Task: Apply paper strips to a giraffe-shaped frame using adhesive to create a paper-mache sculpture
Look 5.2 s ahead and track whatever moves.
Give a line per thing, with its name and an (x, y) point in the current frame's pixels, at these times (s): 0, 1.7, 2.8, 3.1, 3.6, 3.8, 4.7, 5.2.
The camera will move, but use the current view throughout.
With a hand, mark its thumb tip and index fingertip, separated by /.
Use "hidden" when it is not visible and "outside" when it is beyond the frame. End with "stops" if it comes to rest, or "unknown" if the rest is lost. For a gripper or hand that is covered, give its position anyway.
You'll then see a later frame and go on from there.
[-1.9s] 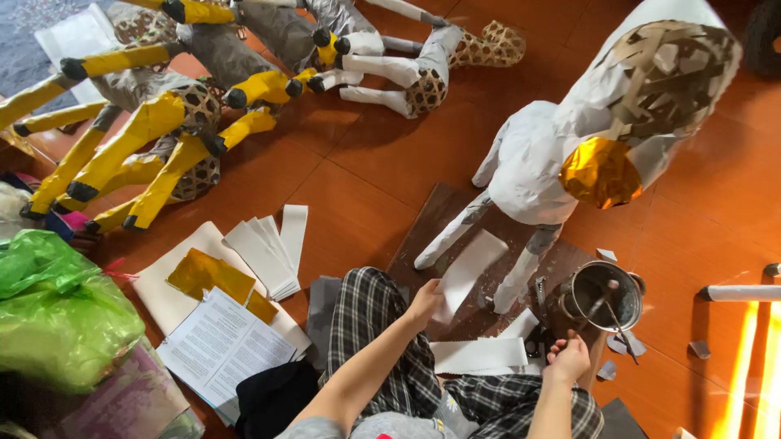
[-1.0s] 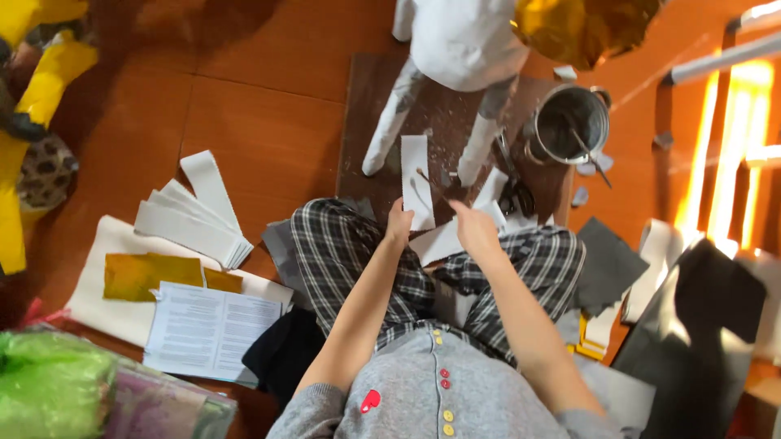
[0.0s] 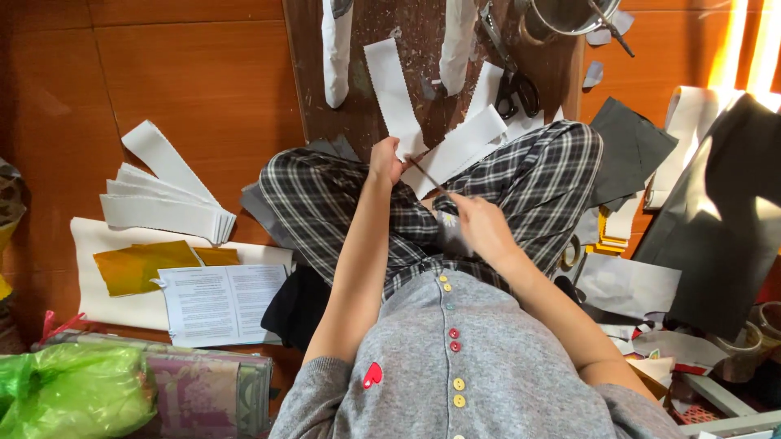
white serrated paper strip: (393, 98) (435, 106) hidden hidden hidden hidden hidden hidden
thin glue brush: (430, 178) (550, 21) stops
left hand: (401, 138)/(394, 138) (408, 87)/(424, 98) unknown
right hand: (459, 215)/(447, 201) (450, 114)/(443, 111) unknown

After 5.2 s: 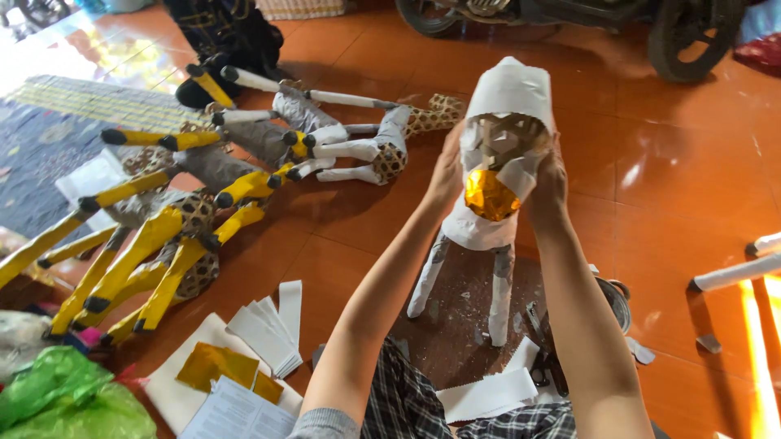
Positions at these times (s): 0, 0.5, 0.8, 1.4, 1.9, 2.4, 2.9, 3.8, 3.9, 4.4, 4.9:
white serrated paper strip: (510, 93) (526, 92) stops
thin glue brush: (579, 326) (579, 326) (579, 326) (579, 326) (584, 329) (589, 332) (563, 323) (589, 328) (584, 325) (595, 336) (472, 342)
white serrated paper strip: (486, 395) (486, 395) (486, 395) (485, 390) (492, 396) (486, 390) (484, 384) (487, 387) (489, 382) (477, 368) (450, 325)
left hand: (469, 145)/(472, 121) (460, 176)/(459, 155) (428, 324)/(433, 319) (461, 402)/(454, 388) (463, 389)/(462, 393) (464, 394)/(458, 395) (457, 389)/(457, 392) (462, 390)/(459, 389) (467, 394)/(461, 384) (450, 373)/(447, 372) (443, 348)/(439, 342)
right hand: (558, 146)/(543, 131) (565, 194)/(567, 174) (471, 374)/(478, 364) (502, 370)/(503, 372) (557, 302)/(548, 307) (597, 357)/(589, 350) (568, 359)/(573, 354) (590, 356)/(577, 355) (588, 353)/(578, 355) (588, 365)/(582, 356) (496, 375)/(490, 365)

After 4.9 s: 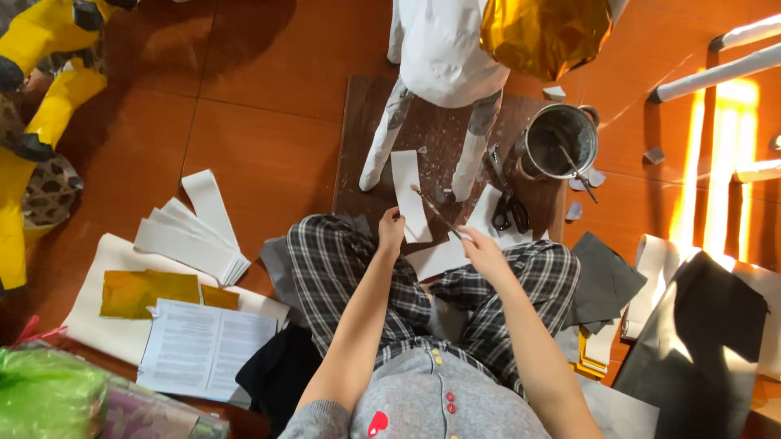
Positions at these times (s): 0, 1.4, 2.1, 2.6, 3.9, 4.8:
thin glue brush: (437, 212) (457, 257) (445, 207) (488, 223) (558, 174) (558, 174)
white serrated paper strip: (409, 195) (411, 198) (421, 216) (420, 215) (438, 218) (458, 204)
left hand: (402, 217)/(396, 209) (415, 227)/(414, 228) (423, 243)/(416, 243) (425, 245)/(424, 240) (423, 229)/(429, 243) (420, 237)/(412, 229)
right hand: (464, 239)/(456, 229) (472, 287)/(463, 273) (447, 235)/(440, 216) (495, 244)/(490, 223) (457, 246)/(457, 247) (492, 222)/(488, 217)

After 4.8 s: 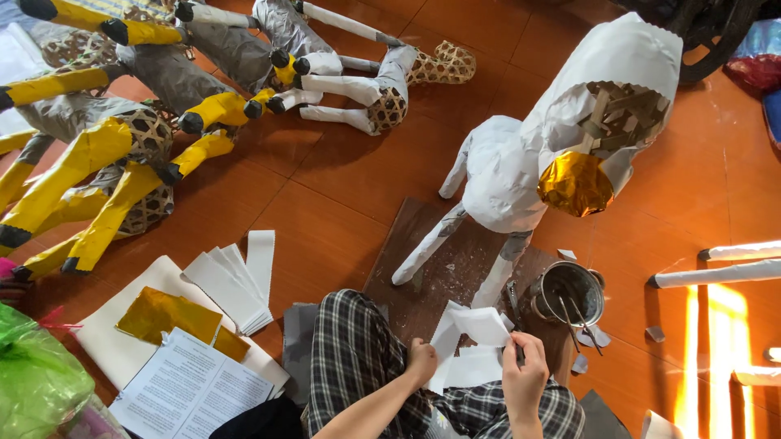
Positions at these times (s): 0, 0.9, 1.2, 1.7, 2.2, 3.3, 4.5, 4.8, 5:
white serrated paper strip: (478, 324) (486, 332) (483, 334) (480, 343) (478, 339) (488, 356) (350, 288) (376, 279) (404, 289)
white serrated paper strip: hidden hidden hidden hidden hidden hidden (531, 341) (494, 333) (430, 353)
left hand: (433, 351)/(426, 341) (192, 56)/(166, 16) (349, 72)/(370, 45) (473, 349)/(483, 323) (471, 334)/(463, 330) (481, 354)/(489, 352) (328, 261)/(335, 263) (364, 273)/(372, 274) (390, 281)/(394, 290)
right hand: (512, 342)/(509, 338) (513, 347)/(511, 341) (511, 350)/(511, 347) (507, 352)/(500, 349) (498, 355)/(499, 345) (507, 360)/(507, 355) (566, 333)/(570, 342) (492, 338)/(497, 348) (425, 369)/(429, 366)

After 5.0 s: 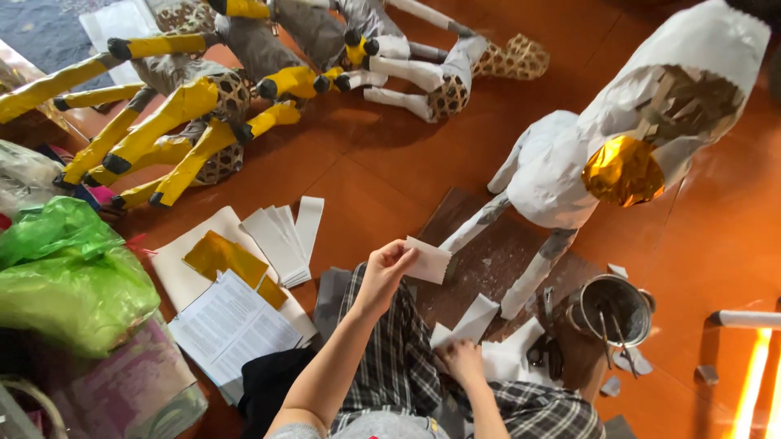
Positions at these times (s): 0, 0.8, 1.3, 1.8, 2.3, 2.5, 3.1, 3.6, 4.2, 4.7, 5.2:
white serrated paper strip: (426, 261) (541, 314) outside (727, 94) (725, 95) (720, 94) (741, 93) (677, 103) (674, 118) (671, 131) (671, 131)
white serrated paper strip: (447, 338) (498, 362) (498, 362) (498, 362) (498, 362) (498, 362) (498, 362) (498, 362) (498, 362) (498, 362) (491, 363)
left hand: (414, 251)/(416, 260) (495, 317)/(495, 306) (605, 7)/(571, 71) (587, 33)/(558, 70) (607, 31)/(600, 76) (610, 43)/(600, 82) (617, 58)/(628, 42) (562, 119)/(568, 113) (447, 324)/(452, 318) (449, 352)/(441, 338) (453, 342)/(451, 335)
right hand: (440, 352)/(444, 351) (579, 313)/(579, 310) outside (762, 127)/(735, 153) (737, 122)/(703, 140) (727, 122)/(696, 139) (714, 126)/(740, 103) (649, 164)/(670, 124) (431, 367)/(438, 358) (586, 358)/(599, 349) (609, 368)/(607, 356)

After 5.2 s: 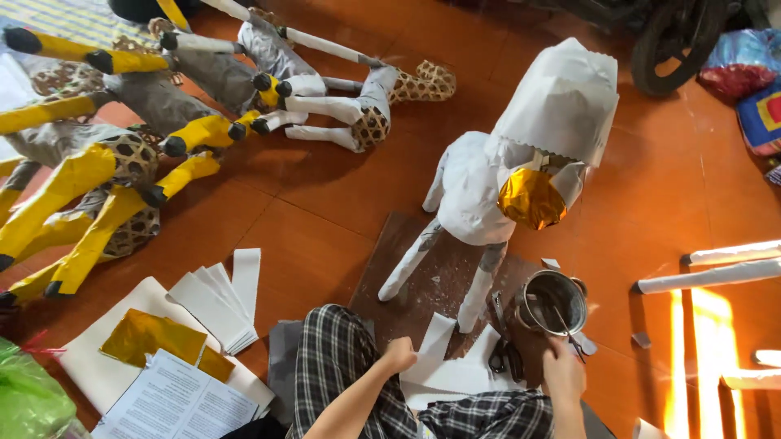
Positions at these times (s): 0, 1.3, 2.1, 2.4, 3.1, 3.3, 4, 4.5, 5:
thin glue brush: (542, 326) (443, 346) (419, 331) (419, 363) (423, 341) (429, 325) (534, 319) stops
white serrated paper strip: (445, 374) (412, 299) (415, 298) (412, 303) (406, 327) (408, 336) (408, 330) (405, 326) (404, 318)
left hand: (409, 359)/(406, 353) (410, 327)/(404, 323) (414, 336)/(416, 335) (410, 329)/(412, 329) (410, 349)/(416, 348) (412, 353)/(420, 353) (412, 349)/(420, 348) (407, 331)/(415, 327) (409, 320)/(412, 321)
right hand: (553, 350)/(550, 338) (464, 376)/(455, 378) (441, 373)/(436, 354) (446, 396)/(440, 386) (449, 368)/(442, 357) (441, 349)/(437, 330) (546, 352)/(547, 339) (438, 362)/(431, 330) (417, 347)/(414, 324)

